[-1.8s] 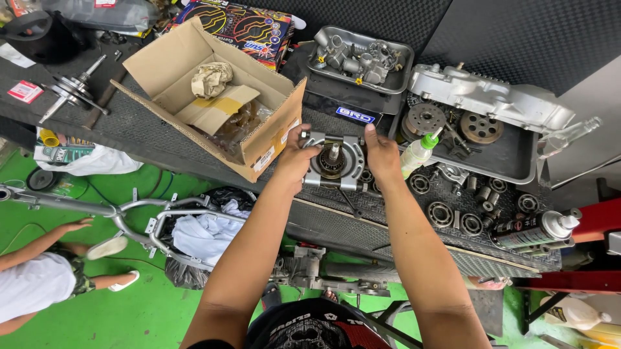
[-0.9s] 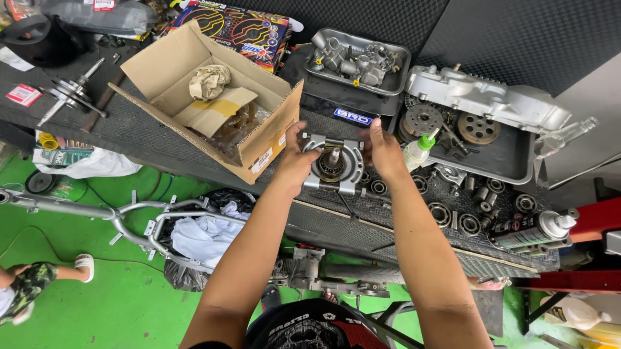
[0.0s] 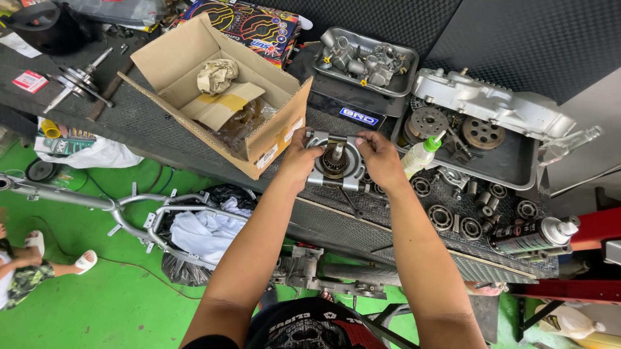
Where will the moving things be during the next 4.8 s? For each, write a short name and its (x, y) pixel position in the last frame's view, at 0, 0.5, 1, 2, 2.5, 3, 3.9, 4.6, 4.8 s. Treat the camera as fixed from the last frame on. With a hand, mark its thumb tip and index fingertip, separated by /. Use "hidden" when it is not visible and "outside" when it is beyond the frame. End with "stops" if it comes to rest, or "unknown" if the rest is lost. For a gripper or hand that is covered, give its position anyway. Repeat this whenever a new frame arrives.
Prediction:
crankshaft with silver bearing puller: (336, 161) (336, 161) (352, 157) (351, 153) (347, 154) (353, 150) (349, 150) (356, 157) (350, 159)
left hand: (328, 151)/(314, 128) (326, 151)/(312, 125) (328, 153)/(324, 124) (325, 152)/(320, 125) (322, 150)/(318, 126) (323, 148)/(320, 122) (322, 148)/(321, 121) (333, 146)/(331, 124) (333, 152)/(330, 127)
right hand: (360, 139)/(356, 135) (360, 138)/(358, 135) (372, 134)/(371, 133) (376, 128)/(374, 126) (377, 129)/(377, 120) (385, 118)/(375, 121) (377, 120)/(368, 120) (384, 139)/(380, 137) (381, 129)/(377, 148)

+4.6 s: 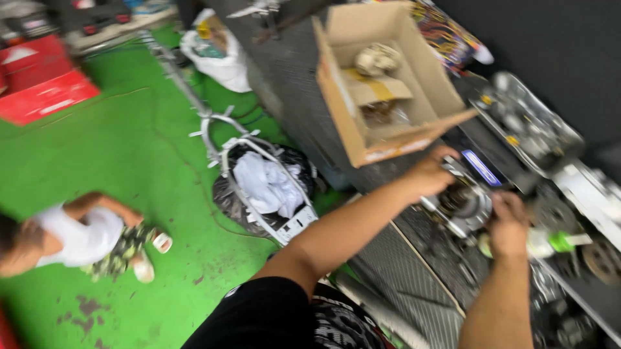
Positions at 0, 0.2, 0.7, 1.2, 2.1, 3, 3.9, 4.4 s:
crankshaft with silver bearing puller: (460, 202) (454, 200) (448, 199) (450, 197) (449, 195) (446, 191) (452, 192) (457, 196)
left hand: (450, 180)/(460, 158) (446, 185)/(458, 161) (447, 185)/(457, 161) (445, 181)/(453, 159) (443, 170)/(445, 155) (441, 168)/(443, 152) (440, 169)/(442, 153) (447, 158)/(428, 164)
right hand: (496, 202)/(492, 197) (505, 191)/(483, 206) (490, 191)/(475, 204) (498, 187)/(479, 202) (519, 233)/(463, 236) (518, 235)/(462, 250) (511, 217)/(460, 245) (481, 205)/(475, 204)

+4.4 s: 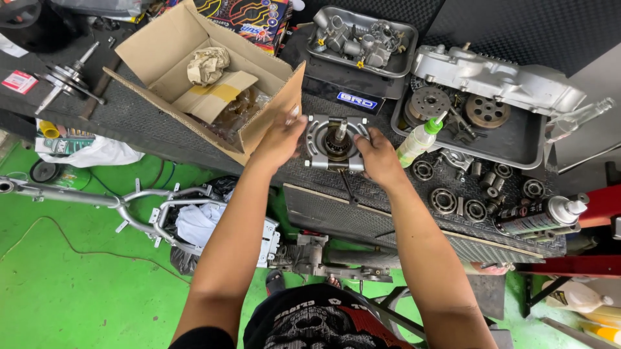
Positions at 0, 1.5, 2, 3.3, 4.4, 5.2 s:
crankshaft with silver bearing puller: (337, 143) (333, 143) (327, 145) (328, 144) (330, 148) (327, 153)
left hand: (304, 120)/(299, 132) (300, 151)/(292, 155) (307, 129)/(298, 126) (305, 129)/(296, 123) (309, 133)/(296, 123) (309, 136)/(296, 126)
right hand: (357, 139)/(357, 140) (354, 139)/(355, 136) (347, 138)/(348, 136) (355, 160)/(354, 181) (360, 168)/(357, 181) (353, 179)/(348, 188)

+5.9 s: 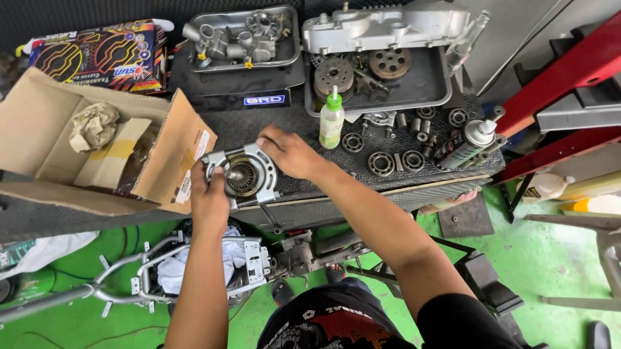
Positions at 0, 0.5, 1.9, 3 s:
crankshaft with silver bearing puller: (241, 176) (246, 179) (321, 294) outside
left hand: (212, 169)/(204, 159) (216, 171)/(207, 163) (274, 323)/(268, 284) outside
right hand: (264, 139)/(258, 141) (271, 142)/(266, 153) (344, 269)/(333, 249) outside

